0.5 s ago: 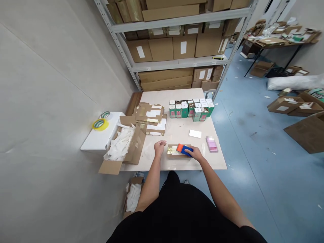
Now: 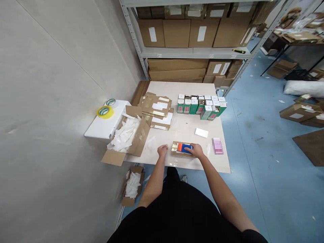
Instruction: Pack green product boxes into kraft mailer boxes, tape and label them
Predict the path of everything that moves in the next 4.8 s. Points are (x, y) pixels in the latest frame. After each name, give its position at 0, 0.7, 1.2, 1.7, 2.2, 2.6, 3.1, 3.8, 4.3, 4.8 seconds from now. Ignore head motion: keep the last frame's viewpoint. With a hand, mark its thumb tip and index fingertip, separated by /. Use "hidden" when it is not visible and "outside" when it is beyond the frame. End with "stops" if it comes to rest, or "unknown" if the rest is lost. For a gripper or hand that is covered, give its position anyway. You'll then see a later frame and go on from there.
orange and blue tape dispenser: (185, 148) (184, 148) (190, 147) (207, 152) (205, 153) (198, 150) (172, 144) (185, 143) (190, 144) (191, 144)
small kraft mailer box: (181, 150) (182, 150) (183, 150) (183, 149) (184, 149) (178, 148) (168, 146) (183, 146) (188, 146) (187, 147)
left hand: (167, 145)/(169, 146) (174, 152)/(174, 141) (175, 154)/(175, 142) unknown
right hand: (185, 147)/(189, 150) (182, 147)/(187, 149) (189, 148)/(195, 148) (206, 152)/(212, 153) (204, 153)/(210, 154) (197, 149)/(202, 152) (172, 142)/(178, 144) (184, 143)/(191, 142) (188, 143)/(196, 142) (189, 145)/(196, 144)

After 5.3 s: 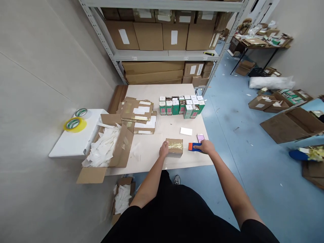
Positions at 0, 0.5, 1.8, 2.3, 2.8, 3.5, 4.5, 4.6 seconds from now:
orange and blue tape dispenser: (195, 147) (187, 147) (175, 146) (183, 146) (199, 148) (181, 144) (173, 142) (178, 142)
small kraft mailer box: (174, 147) (170, 147) (176, 149) (178, 148) (179, 147) (169, 146) (162, 146) (162, 146)
left hand: (168, 141)/(167, 142) (162, 139)/(164, 142) (167, 143)/(166, 142) (168, 143)/(167, 142) (169, 142)/(168, 142) (158, 141)/(155, 141) (154, 141)/(157, 144) (154, 141)/(157, 144)
right hand: (193, 147)/(200, 147) (186, 147)/(192, 149) (174, 146)/(180, 144) (182, 146)/(187, 144) (198, 148)/(204, 149) (181, 143)/(187, 145) (172, 142)/(178, 139) (176, 142)/(182, 139)

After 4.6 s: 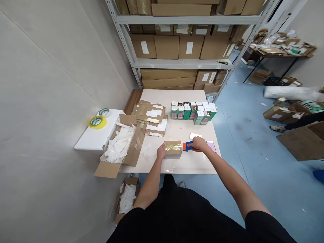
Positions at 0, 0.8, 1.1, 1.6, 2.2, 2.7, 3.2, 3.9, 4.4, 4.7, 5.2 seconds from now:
orange and blue tape dispenser: (189, 146) (195, 150) (201, 157) stops
white adhesive label: hidden hidden hidden hidden hidden (196, 135) (194, 137) (196, 131) (197, 132) (195, 132) (184, 133)
left hand: (164, 143)/(167, 146) (164, 143)/(166, 144) (164, 143)/(166, 145) (170, 146)/(167, 143) (172, 147)/(169, 140) (176, 151)/(177, 141) (172, 154)/(174, 143) (196, 132)/(194, 129) (192, 133)/(194, 135) (190, 133)/(192, 135) (179, 131)/(181, 133)
right hand: (187, 146)/(192, 144) (195, 153)/(196, 151) (203, 162)/(202, 158) (178, 147)/(179, 145) (191, 148)/(191, 141) (199, 135)/(202, 134) (196, 138)/(201, 139) (199, 135)/(199, 139) (200, 139)/(202, 136) (198, 140)/(196, 135) (188, 132)/(188, 134)

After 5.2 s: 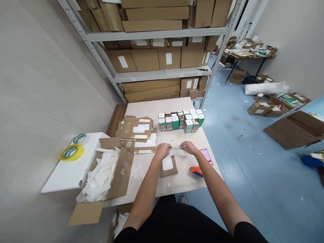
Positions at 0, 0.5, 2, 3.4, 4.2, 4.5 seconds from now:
white adhesive label: (175, 149) (168, 145) (175, 159) (149, 186) outside outside
left hand: (169, 149)/(172, 150) (163, 149)/(165, 148) (173, 167)/(168, 167) (146, 193)/(151, 190) outside outside
right hand: (180, 147)/(180, 150) (180, 145)/(179, 145) (185, 171)/(185, 171) (148, 193)/(151, 186) outside unknown

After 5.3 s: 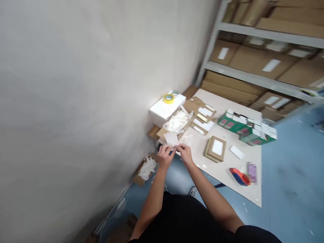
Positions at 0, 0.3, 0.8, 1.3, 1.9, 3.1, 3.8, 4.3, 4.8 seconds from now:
small kraft mailer box: (215, 148) (215, 148) (215, 148) (215, 148) (215, 148) (215, 148) (204, 140) (212, 135) (208, 149)
white adhesive label: (171, 139) (216, 139) (226, 145) (222, 149) (219, 150) (217, 150) hidden hidden hidden
left hand: (175, 149)/(175, 148) (211, 148)/(207, 145) (221, 148)/(217, 148) (215, 151)/(217, 152) (213, 152)/(215, 153) (216, 152)/(216, 146) (201, 143)/(198, 139) (209, 142)/(204, 134) (208, 158)/(199, 150)
right hand: (176, 145)/(176, 148) (217, 145)/(214, 148) (231, 151)/(228, 153) (224, 154)/(227, 156) (221, 157)/(225, 157) (217, 155)/(215, 156) (206, 147)/(208, 145) (216, 145)/(216, 140) (217, 155)/(213, 149)

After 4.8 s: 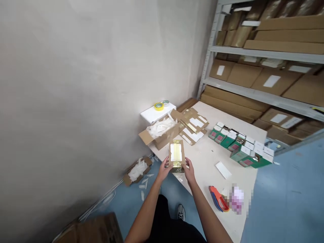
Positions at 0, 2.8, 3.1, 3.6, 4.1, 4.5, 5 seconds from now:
orange and blue tape dispenser: (219, 199) (219, 199) (219, 199) (215, 194) (214, 183) (210, 159) (211, 156)
left hand: (173, 163)/(169, 155) (231, 195)/(234, 175) (197, 134)/(196, 128) (200, 146)/(201, 142) (202, 149)/(203, 149) (211, 146)/(211, 147) (211, 138)/(211, 141)

